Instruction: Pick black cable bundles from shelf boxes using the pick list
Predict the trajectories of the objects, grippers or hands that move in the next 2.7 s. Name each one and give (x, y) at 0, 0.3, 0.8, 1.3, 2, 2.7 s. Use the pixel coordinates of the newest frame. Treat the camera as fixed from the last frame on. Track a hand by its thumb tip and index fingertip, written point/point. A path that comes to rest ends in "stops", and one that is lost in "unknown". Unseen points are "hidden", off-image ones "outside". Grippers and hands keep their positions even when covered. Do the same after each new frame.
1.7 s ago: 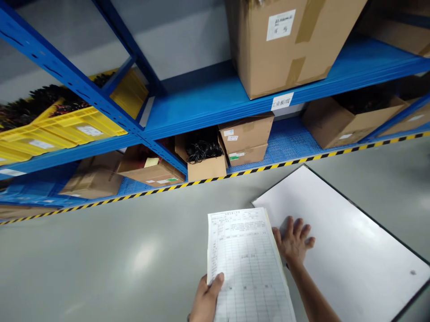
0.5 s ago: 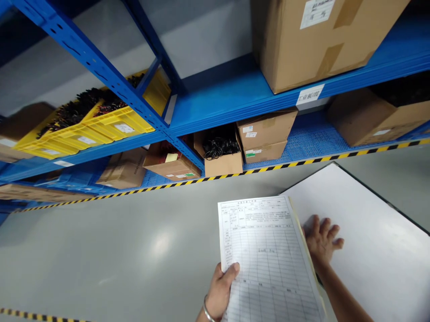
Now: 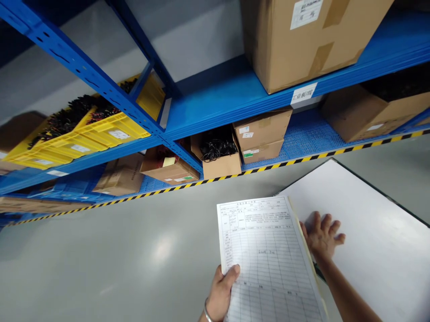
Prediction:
white paper pick list: (266, 263) (263, 260) (266, 263) (269, 263) (272, 260) (262, 254)
white-topped cart with green frame: (366, 240) (362, 237) (362, 230) (363, 231) (363, 234) (367, 242)
left hand: (236, 264)/(240, 265) (235, 263)/(239, 265) (241, 262)/(239, 263) (244, 263)/(242, 264) (246, 259)/(246, 260) (235, 252)/(235, 255)
right hand: (305, 222)/(317, 213) (303, 217)/(318, 210) (301, 209)/(317, 203) (300, 209)/(316, 203) (301, 211)/(317, 205) (308, 225)/(323, 217)

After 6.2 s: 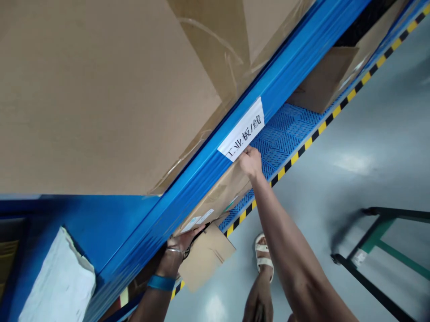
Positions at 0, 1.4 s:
flapped cardboard box with two white labels: (218, 199) (222, 215)
right hand: (238, 149)/(235, 147) (222, 234)/(221, 197)

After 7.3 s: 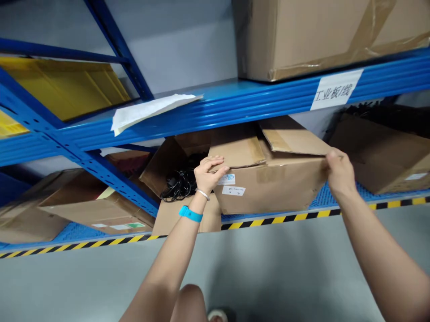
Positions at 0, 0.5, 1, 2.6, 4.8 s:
flapped cardboard box with two white labels: (269, 172) (254, 163) (256, 159) (256, 159) (247, 173)
left hand: (228, 167)/(223, 161) (224, 170)/(220, 144) (230, 169)/(228, 150) (221, 155)/(222, 145) unknown
right hand: (328, 153)/(327, 148) (307, 151)/(329, 131) (308, 144)/(317, 148) (311, 143)/(321, 147) (240, 148)/(242, 143)

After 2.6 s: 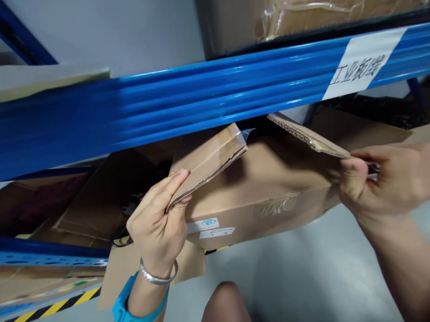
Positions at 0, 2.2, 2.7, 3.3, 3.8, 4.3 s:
flapped cardboard box with two white labels: (252, 192) (235, 195) (246, 193) (257, 196) (263, 196) (257, 186)
right hand: (343, 158)/(351, 162) (220, 161)/(223, 153) unknown

